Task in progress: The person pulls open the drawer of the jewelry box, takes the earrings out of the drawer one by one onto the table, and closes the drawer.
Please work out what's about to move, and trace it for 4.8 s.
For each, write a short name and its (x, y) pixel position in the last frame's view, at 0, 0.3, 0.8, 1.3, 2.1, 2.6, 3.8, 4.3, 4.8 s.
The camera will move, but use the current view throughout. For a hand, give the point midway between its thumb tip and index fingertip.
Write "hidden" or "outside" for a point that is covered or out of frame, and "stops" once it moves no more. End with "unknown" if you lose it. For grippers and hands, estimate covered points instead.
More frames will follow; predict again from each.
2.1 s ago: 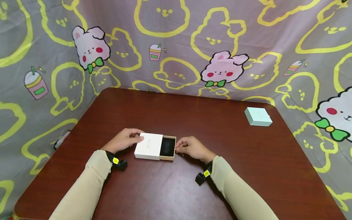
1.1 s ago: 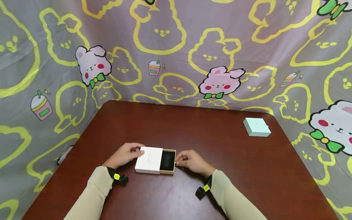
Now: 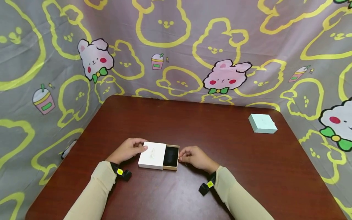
white jewelry box with sliding drawer: (152, 155) (153, 155) (153, 155) (154, 155) (155, 155) (156, 155) (158, 155) stops
left hand: (148, 146) (148, 146) (148, 146) (149, 146) (150, 145) (151, 145) (153, 145) stops

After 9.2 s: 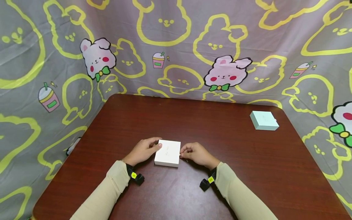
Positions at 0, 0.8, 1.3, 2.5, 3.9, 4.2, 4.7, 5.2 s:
white jewelry box with sliding drawer: (168, 153) (168, 153) (169, 154) (177, 157) stops
left hand: (162, 143) (162, 142) (161, 141) (159, 140) (171, 133) (176, 132) (189, 136) (201, 133)
right hand: (180, 156) (180, 155) (181, 155) (193, 150) (226, 151) (233, 150) (240, 148) (245, 148)

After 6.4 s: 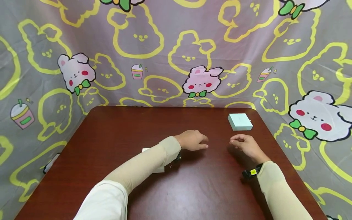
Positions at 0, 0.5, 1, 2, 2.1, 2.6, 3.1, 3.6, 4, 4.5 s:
left hand: (208, 145) (214, 145) (219, 144) (225, 144) (226, 143) (227, 141) (225, 138) (226, 134) (225, 132) (226, 131)
right hand: (231, 141) (234, 137) (236, 134) (243, 126) (244, 125) (245, 121) (247, 119) (247, 117) (247, 119) (245, 121)

